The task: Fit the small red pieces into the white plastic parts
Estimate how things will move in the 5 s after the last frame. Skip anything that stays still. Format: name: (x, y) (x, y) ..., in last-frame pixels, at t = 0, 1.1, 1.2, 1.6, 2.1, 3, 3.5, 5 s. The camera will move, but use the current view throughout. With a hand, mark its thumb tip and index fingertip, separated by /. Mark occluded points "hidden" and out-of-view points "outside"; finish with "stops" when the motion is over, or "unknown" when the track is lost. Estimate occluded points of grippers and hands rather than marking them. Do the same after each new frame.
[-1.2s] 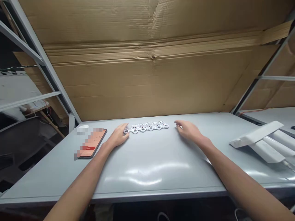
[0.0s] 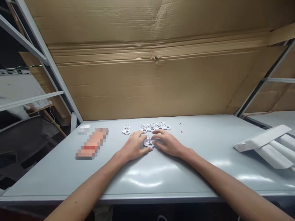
white plastic part with ring: (149, 142) (150, 144) (149, 144) (149, 143) (139, 136) (133, 131) stops
white plastic part with ring: (143, 128) (143, 128) (143, 128) (143, 128) (143, 128) (143, 128) (143, 128) (152, 144)
small red piece: hidden (168, 127) (167, 127) (165, 127) (170, 124) (175, 129) (178, 131) (178, 131)
left hand: (152, 149)/(150, 139) (151, 150)/(151, 142) (152, 151)/(150, 142) (153, 152)/(150, 134) (144, 141)/(142, 132) (136, 134)/(134, 127) (135, 134)/(133, 125) (155, 150)/(154, 142)
right hand: (155, 143)/(151, 142) (167, 125)/(165, 123) unknown

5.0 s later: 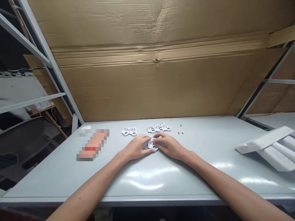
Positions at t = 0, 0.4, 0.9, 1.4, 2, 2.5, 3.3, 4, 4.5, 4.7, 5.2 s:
white plastic part with ring: (153, 145) (152, 144) (151, 143) (151, 143) (150, 144) (148, 143) (141, 132) (140, 129) stops
white plastic part with ring: (152, 129) (152, 129) (152, 129) (152, 129) (152, 129) (152, 129) (152, 129) (152, 129) (153, 135) (153, 136) (153, 141)
small red piece: hidden (155, 136) (169, 125) (167, 127) hidden hidden (175, 132) stops
left hand: (156, 151)/(155, 144) (155, 149)/(152, 142) (153, 148)/(151, 142) (153, 148)/(151, 141) (153, 149)/(151, 139) (151, 148)/(149, 141) (143, 138)/(145, 134) (149, 143)/(148, 139) (148, 143)/(149, 136) (148, 143)/(149, 136) (151, 146)/(152, 137)
right hand: (156, 143)/(152, 145) (159, 135)/(155, 137) (172, 128)/(171, 124) (170, 127)/(169, 124) (178, 129)/(176, 126) (162, 140)/(158, 139) (159, 144)/(156, 144) (156, 142)/(152, 133) (156, 140)/(150, 136) (157, 138)/(152, 136) (157, 141)/(154, 143)

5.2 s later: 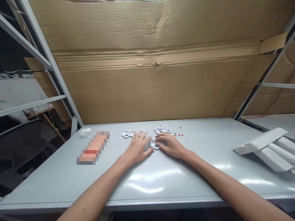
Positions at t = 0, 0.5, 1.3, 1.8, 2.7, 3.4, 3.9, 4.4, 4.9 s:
white plastic part with ring: (154, 143) (155, 146) (156, 146) (156, 146) (150, 141) (152, 135) stops
small red piece: hidden hidden (165, 131) (168, 129) (179, 136) stops
left hand: (152, 148)/(153, 140) (154, 151)/(152, 143) (155, 151)/(153, 143) (154, 150)/(154, 142) (148, 145)/(149, 140) (150, 148)/(150, 139) (150, 149)/(150, 139) (150, 147)/(146, 137) (153, 150)/(152, 139)
right hand: (158, 144)/(155, 145) (157, 144)/(154, 147) (164, 132)/(162, 131) (171, 127)/(167, 127) (155, 151)/(148, 145) (154, 151)/(151, 139) (154, 154)/(150, 140) (153, 153)/(149, 140) (160, 142)/(158, 137)

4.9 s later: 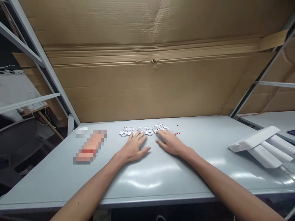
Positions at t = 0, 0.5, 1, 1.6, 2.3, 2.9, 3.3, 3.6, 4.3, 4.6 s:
white plastic part with ring: (157, 128) (157, 132) (151, 146) (151, 146) (151, 146) (151, 146) (151, 145) (151, 146) (158, 135) (155, 130)
small red piece: hidden hidden hidden hidden (164, 128) (176, 120) (175, 128) hidden hidden hidden
left hand: (150, 148)/(149, 137) (151, 148)/(150, 137) (149, 152)/(150, 142) (150, 151)/(151, 143) (150, 151)/(149, 142) (150, 150)/(149, 141) (149, 151)/(148, 137) (143, 146)/(139, 133) (137, 140)/(131, 131) (138, 140)/(132, 132)
right hand: (157, 140)/(155, 135) (159, 137)/(154, 131) (152, 151)/(149, 146) (154, 144)/(150, 148) (166, 131)/(163, 127) (177, 121)/(173, 121) (175, 130)/(171, 127) (170, 130)/(165, 126) (159, 139)/(155, 137) (157, 133)/(151, 133)

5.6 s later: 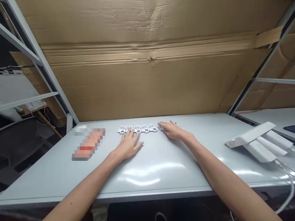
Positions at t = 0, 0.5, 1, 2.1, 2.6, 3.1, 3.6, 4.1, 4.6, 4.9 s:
white plastic part with ring: (161, 127) (154, 137) (147, 143) (148, 144) (148, 144) (148, 144) (149, 144) (150, 143) (159, 125) (158, 125)
small red piece: hidden hidden hidden (160, 124) (158, 128) (171, 122) (170, 126) hidden hidden hidden
left hand: (142, 142)/(140, 134) (141, 142)/(141, 134) (145, 145)/(146, 137) (150, 149)/(148, 140) (150, 149)/(148, 139) (149, 149)/(147, 139) (147, 148)/(146, 140) (136, 137)/(132, 129) (138, 139)/(137, 131) (138, 138)/(136, 130)
right hand: (162, 130)/(156, 127) (155, 139)/(147, 132) (153, 142)/(149, 143) (160, 123)/(159, 121) (161, 128)/(160, 124) (169, 125)/(168, 122) (168, 127)/(165, 125) (151, 146)/(144, 139) (160, 126)/(155, 121) (159, 129)/(154, 124)

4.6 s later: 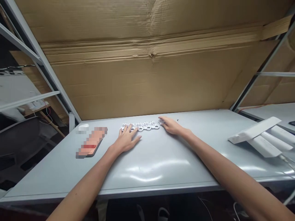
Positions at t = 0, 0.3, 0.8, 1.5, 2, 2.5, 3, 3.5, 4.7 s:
right hand: (162, 124)/(157, 118) (161, 127)/(156, 121) (155, 133)/(152, 127) (152, 134)/(149, 127) (150, 137)/(147, 129) (150, 137)/(147, 129) (148, 139)/(146, 130) (148, 139)/(146, 129) (148, 139)/(146, 128)

